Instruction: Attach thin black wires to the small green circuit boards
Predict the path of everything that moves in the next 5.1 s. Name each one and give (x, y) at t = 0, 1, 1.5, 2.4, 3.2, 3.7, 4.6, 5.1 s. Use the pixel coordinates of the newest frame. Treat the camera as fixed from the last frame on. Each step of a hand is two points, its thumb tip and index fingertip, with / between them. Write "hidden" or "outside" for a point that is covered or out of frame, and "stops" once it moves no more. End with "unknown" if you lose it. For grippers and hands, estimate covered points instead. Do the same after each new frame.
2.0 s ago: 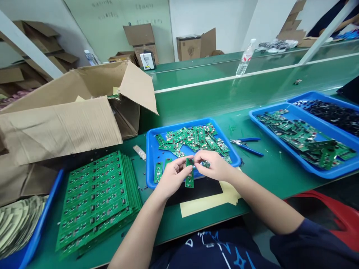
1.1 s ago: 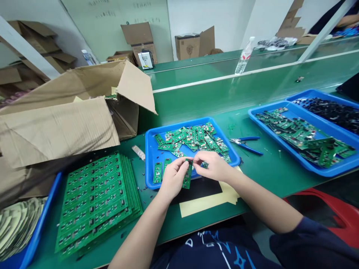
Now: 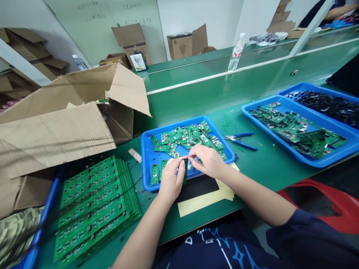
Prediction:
small green circuit board: (185, 172) (183, 161) (179, 160) (182, 161) (182, 162) (183, 162) (185, 164) (183, 162)
thin black wire strip: (186, 158) (190, 153) (185, 161) (186, 163) (186, 164) (186, 162) (192, 153) (192, 156)
left hand: (184, 163)/(190, 158) (187, 166)/(187, 154) (184, 163)/(182, 155) (185, 166)/(182, 159) (188, 168)/(182, 159) (187, 167)/(185, 158) stops
right hand: (191, 158)/(189, 161) (189, 157)/(191, 158) (190, 162)/(188, 162) (187, 164)/(183, 160) (187, 166)/(188, 164) (187, 163)/(188, 164) (189, 159)/(193, 163) (191, 161)/(193, 166)

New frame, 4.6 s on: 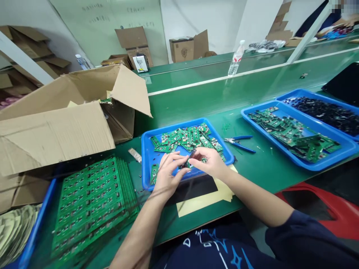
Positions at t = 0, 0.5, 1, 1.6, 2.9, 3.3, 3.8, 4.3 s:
small green circuit board: (185, 164) (182, 162) (182, 160) (180, 159) (182, 165) (182, 164) (204, 179) (212, 184)
thin black wire strip: (192, 154) (192, 157) (186, 160) (187, 164) hidden hidden hidden hidden
left hand: (189, 169)/(189, 159) (188, 167)/(187, 158) (183, 163)/(183, 157) (184, 163)/(181, 159) (177, 157)/(176, 159) (178, 158)/(178, 159) (197, 171)/(197, 177) (206, 168)/(209, 168)
right hand: (189, 160)/(193, 163) (190, 161)/(193, 166) (189, 159)/(185, 159) (187, 161)/(189, 165) (238, 154)/(234, 154) (233, 156)/(234, 156) (223, 175)/(220, 162) (216, 191)/(211, 175)

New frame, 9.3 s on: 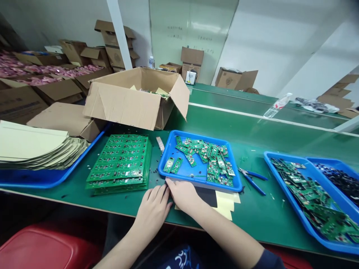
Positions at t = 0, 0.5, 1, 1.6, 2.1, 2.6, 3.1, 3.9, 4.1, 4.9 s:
small green circuit board: (177, 166) (177, 166) (177, 166) (177, 166) (177, 166) (189, 158) (210, 146) (213, 148) stops
thin black wire strip: hidden hidden (269, 195) (217, 157) (204, 151) (232, 149) (235, 153) (219, 131) hidden hidden
left hand: (168, 199)/(170, 189) (172, 202)/(175, 188) (176, 195)/(179, 189) (203, 176)/(203, 165) (195, 161)/(194, 160) (179, 161)/(176, 158) (221, 142)/(216, 141) (219, 135)/(218, 145) (217, 136)/(220, 144) (217, 136)/(212, 148)
right hand: (172, 189)/(167, 180) (187, 188)/(186, 190) (313, 207)/(313, 208) (231, 157)/(233, 153) (223, 143)/(223, 138) (235, 143)/(236, 138) (235, 142)/(231, 128) (229, 141)/(219, 130) (227, 141)/(221, 124) (229, 142)/(217, 128)

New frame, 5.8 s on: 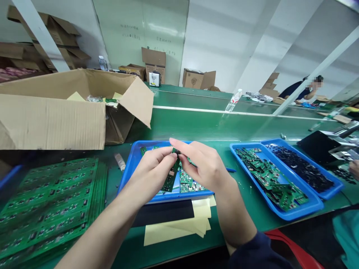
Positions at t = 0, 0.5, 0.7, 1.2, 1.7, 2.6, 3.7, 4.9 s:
small green circuit board: (172, 172) (175, 163) (173, 162) (175, 160) (170, 159) (171, 149) stops
thin black wire strip: hidden (184, 146) (182, 149) (183, 151) (183, 157) (183, 167) (201, 185) (176, 152)
left hand: (177, 153)/(181, 166) (177, 148)/(183, 154) (178, 146)/(182, 161) (178, 150)/(180, 165) (182, 165)/(182, 153) (168, 153)/(176, 143) (172, 156)/(171, 147) (175, 160)/(175, 147)
right hand: (185, 156)/(168, 143) (190, 152)/(179, 141) (188, 155)/(179, 149) (192, 150)/(181, 136) (191, 159)/(190, 161) (187, 154)/(179, 141) (181, 160)/(176, 144) (174, 162)/(176, 154)

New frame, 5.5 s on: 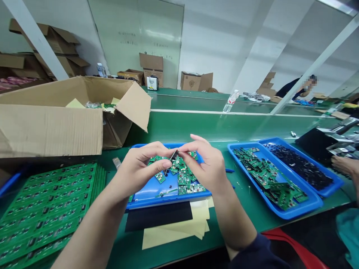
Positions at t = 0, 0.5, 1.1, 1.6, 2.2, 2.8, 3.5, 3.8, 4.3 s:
small green circuit board: (171, 157) (166, 179) (158, 156) (149, 143) (165, 152) (163, 153) (165, 151) (167, 150) (168, 159)
thin black wire strip: (174, 154) (174, 163) (166, 157) (159, 152) (180, 172) (179, 169) (180, 168) (171, 144) (188, 114)
left hand: (175, 163)/(179, 158) (175, 168)/(178, 169) (165, 161)/(167, 151) (156, 148)/(157, 138) (163, 153)/(166, 149) (163, 155)/(164, 152) (165, 154)/(168, 148) (165, 149)/(173, 146) (168, 145)/(174, 145)
right hand: (181, 154)/(176, 158) (186, 156)/(175, 160) (177, 158)/(173, 159) (194, 177)/(186, 163) (171, 156)/(163, 146) (168, 154)/(172, 159) (169, 154)/(171, 156) (174, 153)/(172, 153) (174, 153)/(210, 116)

